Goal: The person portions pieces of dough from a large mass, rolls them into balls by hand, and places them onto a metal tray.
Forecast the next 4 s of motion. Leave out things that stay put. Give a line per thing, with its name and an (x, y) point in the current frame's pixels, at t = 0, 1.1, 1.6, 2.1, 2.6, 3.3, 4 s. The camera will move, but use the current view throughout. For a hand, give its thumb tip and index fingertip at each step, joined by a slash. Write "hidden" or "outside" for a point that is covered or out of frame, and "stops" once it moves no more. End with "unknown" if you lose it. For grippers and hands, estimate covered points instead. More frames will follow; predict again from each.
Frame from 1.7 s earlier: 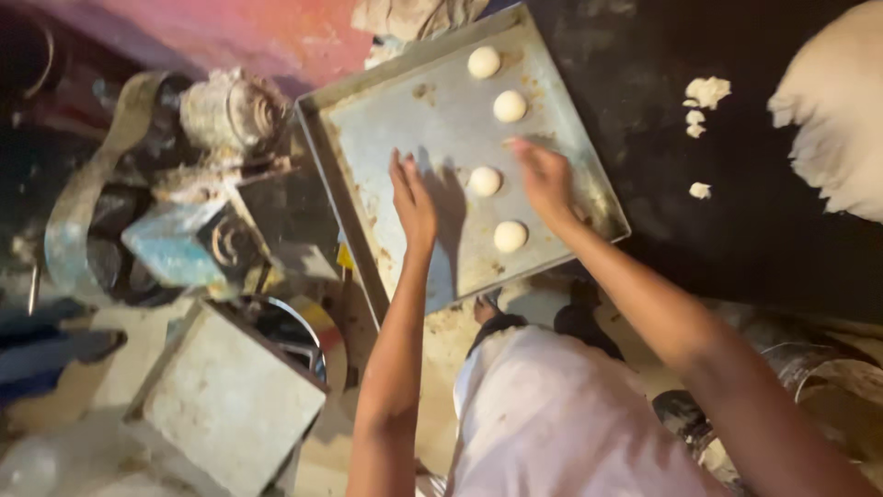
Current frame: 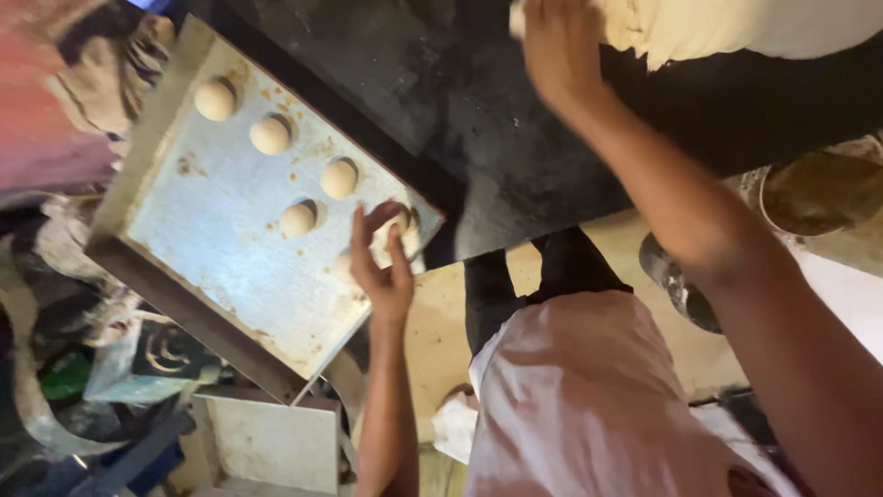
round dough ball: hidden hidden (525, 106) hidden hidden (475, 57) (529, 111)
left hand: (392, 232)/(354, 206) (405, 112)/(451, 23) (327, 156)/(306, 131) (356, 246)/(305, 209) (328, 249)/(300, 206) (449, 83)/(413, 40) (485, 38)/outside

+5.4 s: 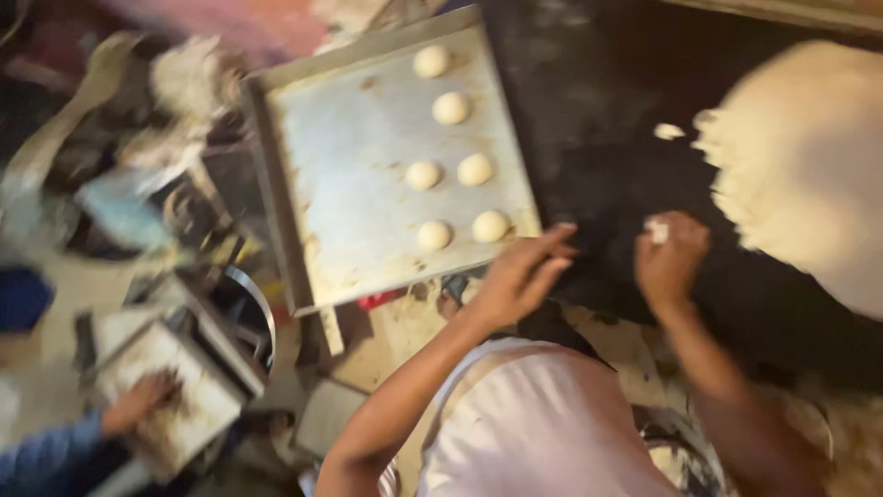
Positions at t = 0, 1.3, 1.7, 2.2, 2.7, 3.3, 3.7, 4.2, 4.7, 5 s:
round dough ball: (657, 231) (522, 189) (414, 208) (390, 170) (435, 105) (438, 93) (434, 89) (429, 83) (424, 78) (424, 78)
left hand: (560, 262)/(564, 225) (421, 184)/(462, 132) (323, 179)/(354, 124) (299, 161)/(329, 115) (405, 97)/(396, 69) (445, 105)/(447, 83) (496, 84)/(485, 27) (704, 236)/(738, 201) (682, 225)/(714, 190) (648, 258)/(662, 220)
right hand: (649, 222)/(657, 215) (482, 220)/(474, 203) (390, 205)/(396, 203) (341, 199)/(341, 181) (477, 78)/(493, 62) (688, 256)/(692, 249) (726, 270)/(732, 265) (759, 284)/(763, 283) (737, 266)/(743, 262) (731, 176)/(771, 148)

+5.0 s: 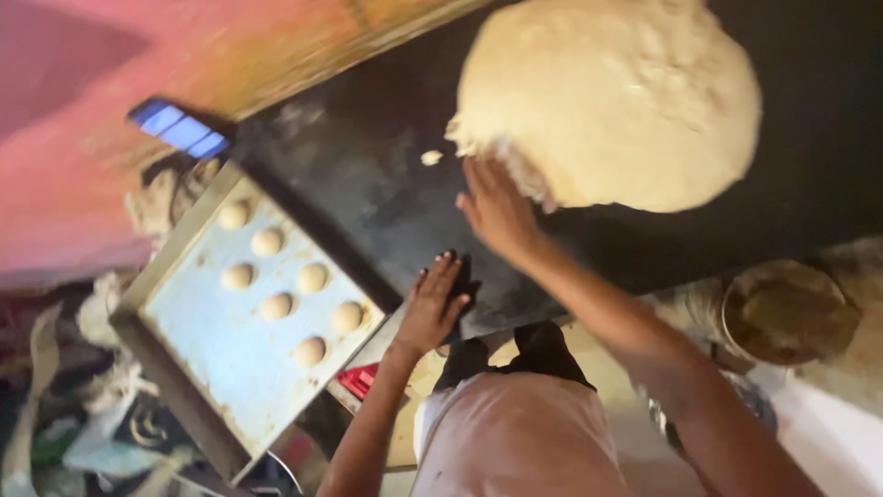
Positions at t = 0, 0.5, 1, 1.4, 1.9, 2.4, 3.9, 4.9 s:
round dough ball: hidden hidden (429, 315) (400, 316) (342, 318) hidden hidden (414, 227)
left hand: (465, 299)/(455, 261) (448, 329)/(440, 284) (401, 267)/(457, 250) (312, 261)/(365, 220) (216, 311)/(223, 243) (399, 226)/(385, 208) (319, 302)/(315, 277) (393, 242)/(386, 224)
right hand: (463, 202)/(474, 163) (478, 143)/(486, 129) (430, 310)/(436, 289) (318, 354)/(293, 328) (329, 329)/(320, 317) (433, 231)/(420, 226) (399, 264)/(404, 258) (430, 248)/(415, 237)

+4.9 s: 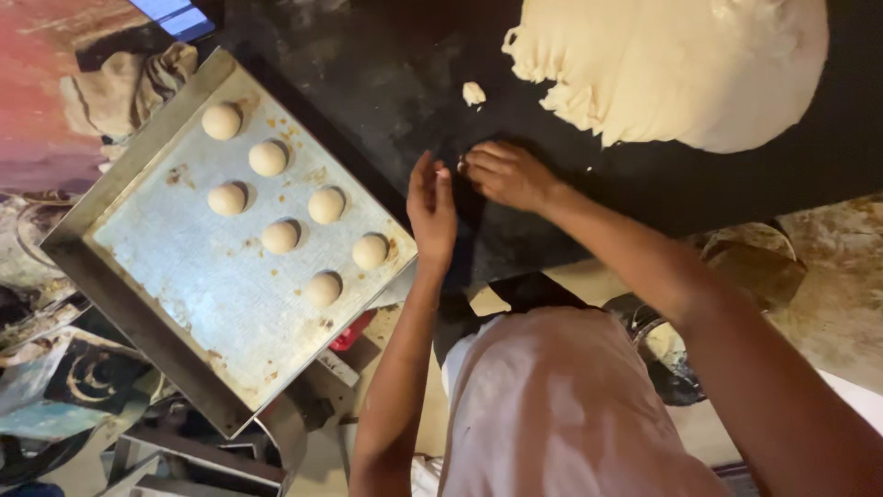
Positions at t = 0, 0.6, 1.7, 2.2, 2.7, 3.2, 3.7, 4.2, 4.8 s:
round dough ball: (461, 166) hidden hidden (510, 198) (493, 205) (441, 250) (188, 328) (111, 273) (98, 272)
tiny dough scrap: hidden hidden hidden hidden (442, 130) (443, 112) stops
left hand: (447, 178)/(434, 160) (396, 205)/(379, 185) (441, 191)/(428, 171) (479, 181)/(503, 134) (439, 164)/(447, 142) (387, 211)/(432, 176) (108, 322)/(149, 232) (75, 316)/(100, 236) outside/(16, 237)
right hand: (478, 189)/(465, 176) (411, 151)/(424, 67) (479, 202)/(474, 188) (492, 201)/(502, 184) (489, 141)/(480, 109) (428, 265)/(425, 232) (176, 371)/(181, 362) (86, 325)/(88, 314) (12, 299)/(11, 287)

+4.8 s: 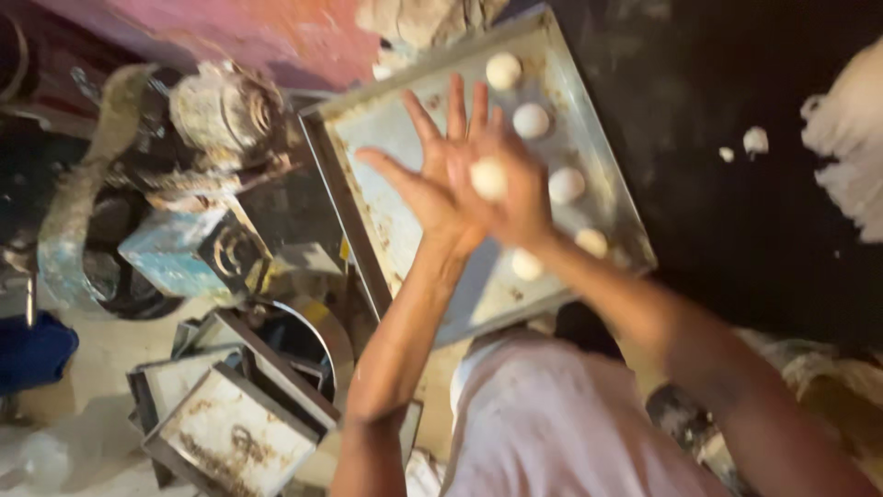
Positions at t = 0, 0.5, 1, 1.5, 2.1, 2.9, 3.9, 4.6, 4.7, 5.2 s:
round dough ball: (487, 177) (466, 96) (612, 128) (872, 265) (758, 274) (533, 218) (531, 74) (761, 104) stops
round dough ball: hidden hidden hidden hidden hidden hidden hidden (880, 194) (811, 268) (848, 397)
left hand: (363, 164)/(411, 100) (429, 100)/(418, 72) (612, 148)/(631, 110) (747, 220)/(750, 153) (680, 244)/(755, 217) (402, 176)/(448, 103) (510, 88)/(506, 68) (684, 220)/(684, 199) (736, 237)/(728, 217) (814, 229)/(855, 199)
right hand: (445, 170)/(455, 158) (537, 70)/(534, 64) (727, 260)/(743, 232) outside (710, 267)/(749, 235) (484, 217)/(492, 202) (774, 226)/(769, 222) (841, 186)/(843, 201) (832, 256)/(812, 282) outside/(868, 286)

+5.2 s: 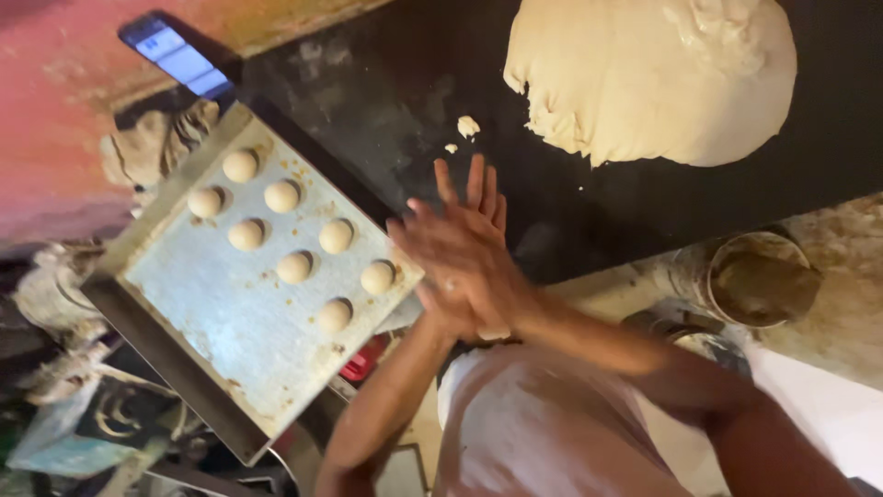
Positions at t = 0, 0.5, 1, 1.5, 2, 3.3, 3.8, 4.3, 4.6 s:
round dough ball: (493, 331) (444, 130) (501, 215) (476, 202) hidden (394, 177) (412, 190) (489, 187) (470, 191)
left hand: (394, 210)/(435, 160) (423, 151)/(407, 129) (447, 169)/(450, 129) (474, 126)/(489, 86) (414, 265)/(405, 228) (388, 311)/(383, 290) (402, 224)/(389, 210) (436, 165)/(425, 113) (467, 148)/(477, 97)
right hand: (425, 274)/(406, 252) (445, 136)/(436, 125) (497, 225)/(494, 207) (499, 151)/(498, 129) (437, 200)/(445, 191) (381, 175)/(392, 171) (433, 198)/(414, 194) (464, 192)/(485, 187) (482, 135)/(479, 135)

